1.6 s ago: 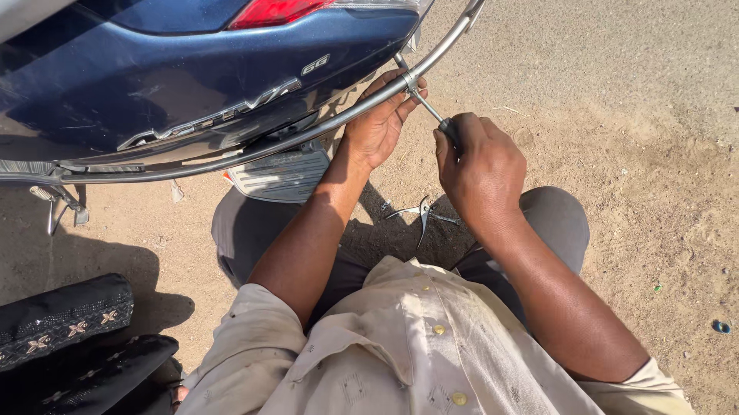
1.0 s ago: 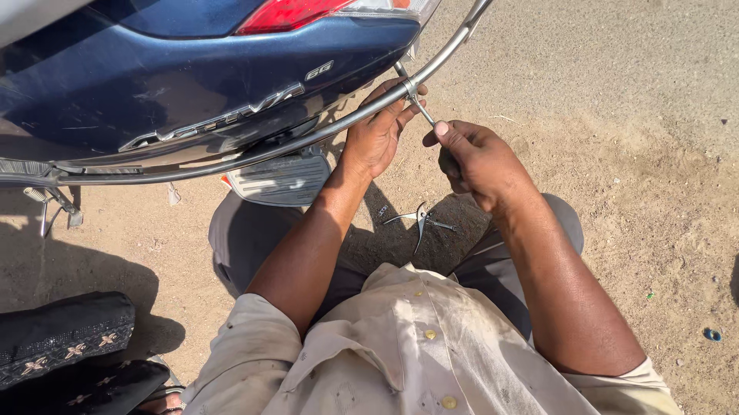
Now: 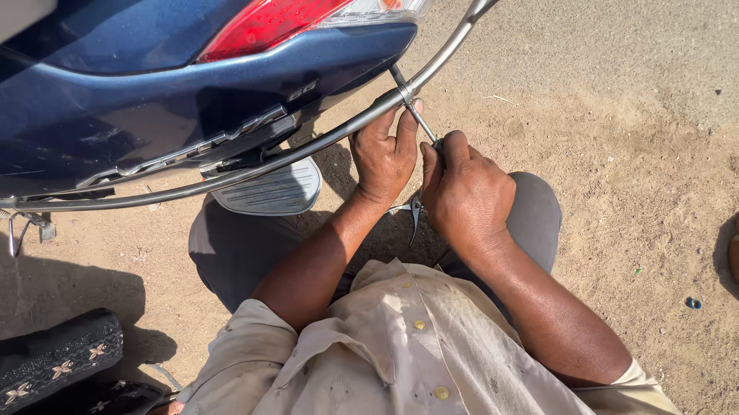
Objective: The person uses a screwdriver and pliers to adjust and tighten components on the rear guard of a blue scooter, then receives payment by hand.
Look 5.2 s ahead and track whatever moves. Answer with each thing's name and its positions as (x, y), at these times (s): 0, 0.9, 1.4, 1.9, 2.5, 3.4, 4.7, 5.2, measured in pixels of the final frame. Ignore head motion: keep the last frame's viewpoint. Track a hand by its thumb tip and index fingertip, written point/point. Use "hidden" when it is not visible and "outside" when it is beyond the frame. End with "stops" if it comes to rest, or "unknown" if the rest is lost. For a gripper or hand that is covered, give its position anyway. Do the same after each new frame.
black-handled screwdriver: (434, 139) (465, 208) (469, 246) stops
metal pliers: (413, 212) (413, 212) (415, 203) (433, 207) (462, 97) (446, 86) hidden (437, 214)
left hand: (419, 105)/(414, 95) (415, 109)/(413, 96) (399, 112)/(391, 105) (438, 174)/(434, 170) (407, 116)/(384, 76) (414, 110)/(391, 76) (409, 103)/(383, 95) (384, 103)/(375, 117)
right hand: (425, 150)/(448, 159) (455, 206)/(466, 212) (412, 209)/(421, 211) (422, 216)/(433, 199) (481, 83)/(456, 42) (461, 68)/(453, 52) unknown

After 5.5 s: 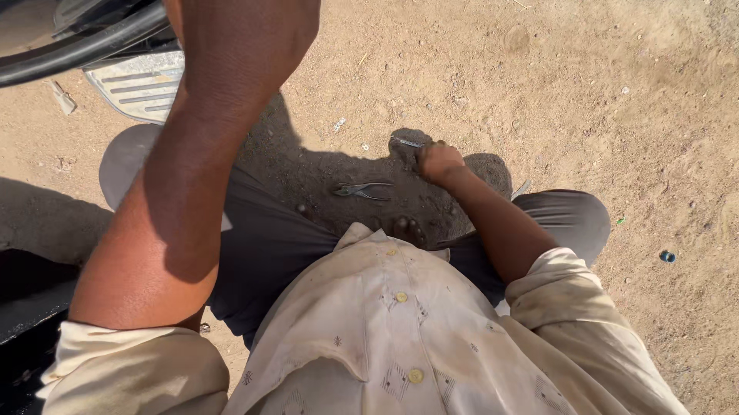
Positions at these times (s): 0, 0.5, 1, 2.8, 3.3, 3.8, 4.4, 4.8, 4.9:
black-handled screwdriver: (427, 158) (432, 105) (330, 29) (431, 95) (421, 142) (422, 111) (625, 217) outside outside
metal pliers: (360, 190) (360, 190) (360, 190) (360, 190) (370, 190) (363, 191) (269, 213) outside outside
small silver wrench: (406, 142) (406, 142) (406, 142) (406, 142) (405, 143) (419, 109) (644, 154) hidden hidden
right hand: (416, 165)/(423, 164) (430, 116)/(439, 98) (360, 60)/outside (429, 105)/(430, 100) (413, 147)/(414, 140) (417, 112)/(424, 114) (604, 157)/(593, 164) outside outside

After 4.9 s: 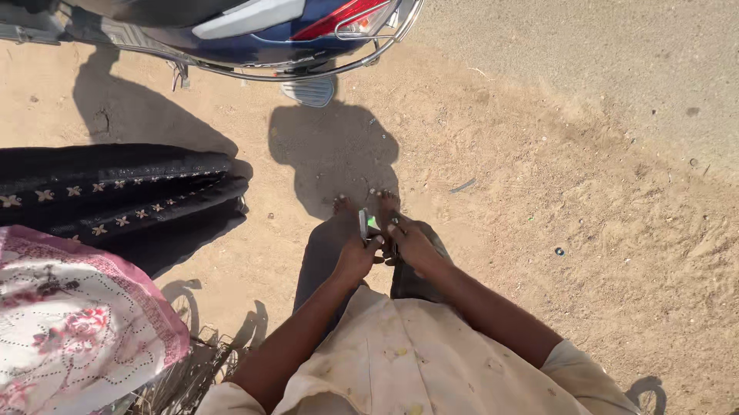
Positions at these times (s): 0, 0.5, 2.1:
black-handled screwdriver: (394, 243) (411, 352) outside
metal pliers: (364, 227) (379, 349) outside
left hand: (382, 240)/(382, 238) (402, 361)/(384, 337) outside
right hand: (392, 230)/(388, 229) (400, 338)/(396, 339) outside

